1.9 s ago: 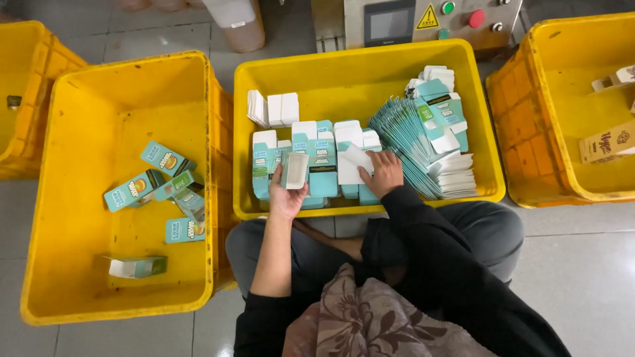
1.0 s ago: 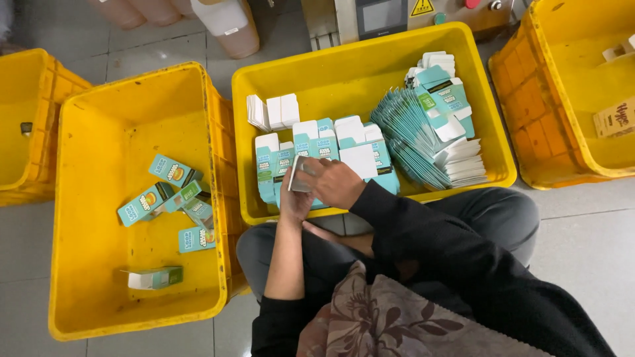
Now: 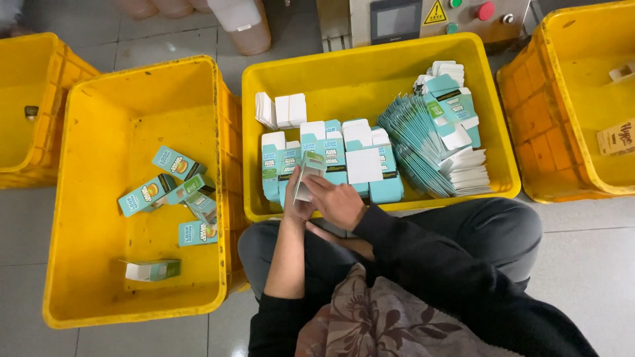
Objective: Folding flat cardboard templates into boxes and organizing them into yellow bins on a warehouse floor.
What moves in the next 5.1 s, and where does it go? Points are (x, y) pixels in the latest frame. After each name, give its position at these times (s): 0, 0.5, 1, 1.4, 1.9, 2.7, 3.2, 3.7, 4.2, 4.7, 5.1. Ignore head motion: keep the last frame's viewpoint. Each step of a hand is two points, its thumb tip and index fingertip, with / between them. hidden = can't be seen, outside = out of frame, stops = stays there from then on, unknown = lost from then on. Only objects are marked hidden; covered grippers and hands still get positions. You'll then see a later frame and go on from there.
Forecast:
teal cardboard box: (310, 176) (306, 174) (160, 254) (172, 265) (179, 263) stops
teal cardboard box: hidden hidden hidden hidden hidden hidden hidden hidden hidden (439, 111) (418, 115)
left hand: (291, 165)/(312, 171) (290, 167)/(306, 166) (158, 264)/(161, 255) (171, 245)/(183, 242) (288, 163)/(273, 156) (312, 172)/(307, 166) stops
right hand: (312, 197)/(306, 185) (346, 241)/(337, 237) (385, 203)/(378, 193) (464, 151)/(465, 152) (468, 143)/(463, 136) (420, 138)/(422, 142) (418, 137)/(421, 133) (446, 119)/(446, 125) (435, 126)/(431, 126) (453, 116)/(451, 114) (424, 121)/(425, 120)

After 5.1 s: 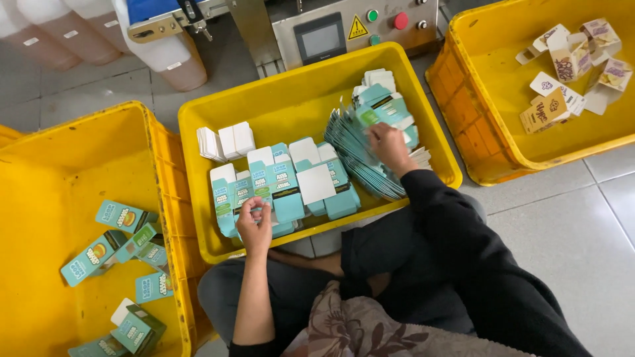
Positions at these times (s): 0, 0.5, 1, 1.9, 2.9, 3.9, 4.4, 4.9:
teal cardboard box: (361, 129) (352, 114) (308, 167) (313, 202) (319, 221) stops
left hand: (267, 205)/(260, 199) (272, 202)/(269, 196) (344, 195)/(306, 165) (303, 198)/(288, 181) (309, 199)/(302, 189) (340, 234)/(296, 189) stops
right hand: (368, 134)/(369, 133) (372, 129)/(373, 125) (333, 203)/(329, 201) (337, 205)/(335, 182) (324, 192)/(326, 158) (330, 186)/(326, 184) (326, 194)/(323, 191) (323, 201)/(311, 187)

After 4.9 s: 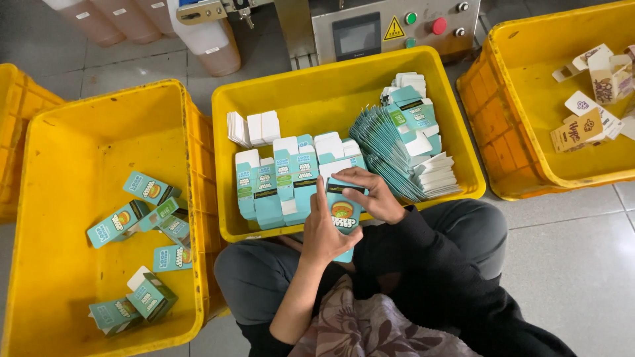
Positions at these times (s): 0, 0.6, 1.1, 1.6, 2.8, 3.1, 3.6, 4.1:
teal cardboard box: (343, 213) (347, 214) (344, 211) (267, 188) (264, 191) (264, 191) (266, 192) (280, 193)
white paper insert: hidden hidden hidden (430, 163) (381, 156) (346, 166) (336, 176) (344, 168)
left hand: (359, 228)/(320, 176) (363, 229)/(327, 176) (364, 216)/(323, 172) (251, 183)/(270, 181) (246, 185)/(265, 184) (248, 185)/(266, 184) (248, 184)/(268, 183) (266, 181)/(285, 186)
right hand: (344, 191)/(334, 176) (348, 192)/(335, 179) (352, 186)/(353, 154) (437, 149)/(435, 144) (390, 148)/(390, 136) (361, 162)/(359, 147) (343, 189)/(341, 169) (353, 177)/(349, 161)

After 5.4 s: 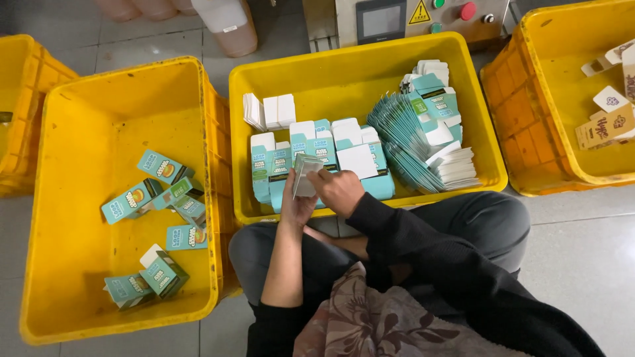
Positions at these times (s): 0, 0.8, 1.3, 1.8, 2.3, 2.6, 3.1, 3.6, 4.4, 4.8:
teal cardboard box: (306, 176) (306, 178) (277, 176) (150, 238) stops
left hand: (288, 168)/(307, 170) (289, 168)/(309, 173) (261, 173)/(275, 168) (128, 240)/(142, 254) (247, 185)/(229, 177) (292, 177)/(283, 169) (297, 183)/(289, 174) stops
right hand: (316, 181)/(315, 178) (311, 188)/(308, 183) (360, 213)/(357, 207) (358, 215)/(351, 212) (393, 176)/(388, 172) (458, 139)/(453, 127) (433, 131)/(436, 119) (435, 134)/(434, 125) (420, 125)/(421, 118) (411, 131)/(409, 131)

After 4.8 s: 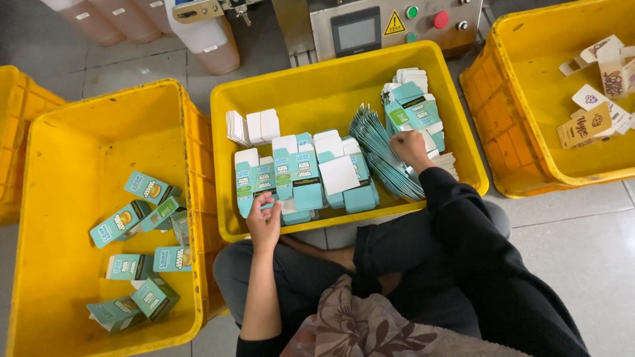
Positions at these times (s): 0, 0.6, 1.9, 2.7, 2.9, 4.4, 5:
teal cardboard box: hidden (406, 128) (330, 182) (338, 215) (338, 215) (334, 206) (331, 207)
left hand: (278, 203)/(271, 195) (279, 202)/(273, 193) (325, 188)/(299, 171) (329, 215)/(321, 185) (329, 216)/(322, 186) (348, 223)/(322, 181) (347, 220)/(317, 179)
right hand: (393, 141)/(391, 141) (409, 137)/(414, 137) (344, 191)/(348, 161) (346, 202)/(335, 182) (347, 202)/(338, 186) (346, 179)/(339, 174) (338, 193)/(330, 178)

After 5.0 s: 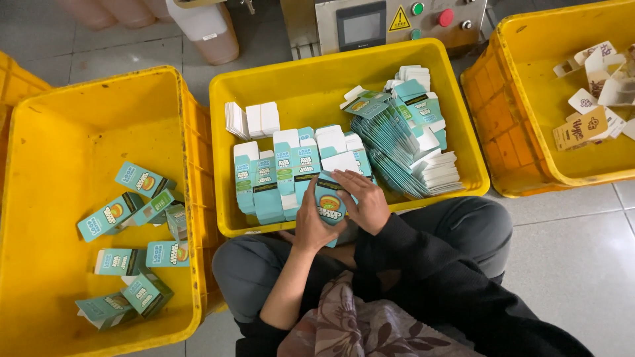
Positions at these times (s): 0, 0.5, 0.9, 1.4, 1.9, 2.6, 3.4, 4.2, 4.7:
teal cardboard box: (330, 202) (288, 183) (285, 184) (300, 187) (304, 184) (305, 186) (308, 187) (148, 278) (135, 252)
left hand: (346, 216)/(316, 174) (271, 176)/(292, 176) (265, 180)/(291, 180) (283, 176)/(306, 180) (283, 176)/(306, 181) (288, 175)/(308, 183) (291, 174)/(312, 181) (142, 266)/(171, 228) (257, 185)/(266, 181)
right hand: (337, 189)/(330, 173) (360, 161)/(362, 142) (344, 188)/(337, 154) (346, 176)/(341, 166) (352, 174)/(349, 151) (315, 196)/(303, 185) (311, 191)/(304, 188) (342, 208)/(335, 205) (413, 131)/(411, 127)

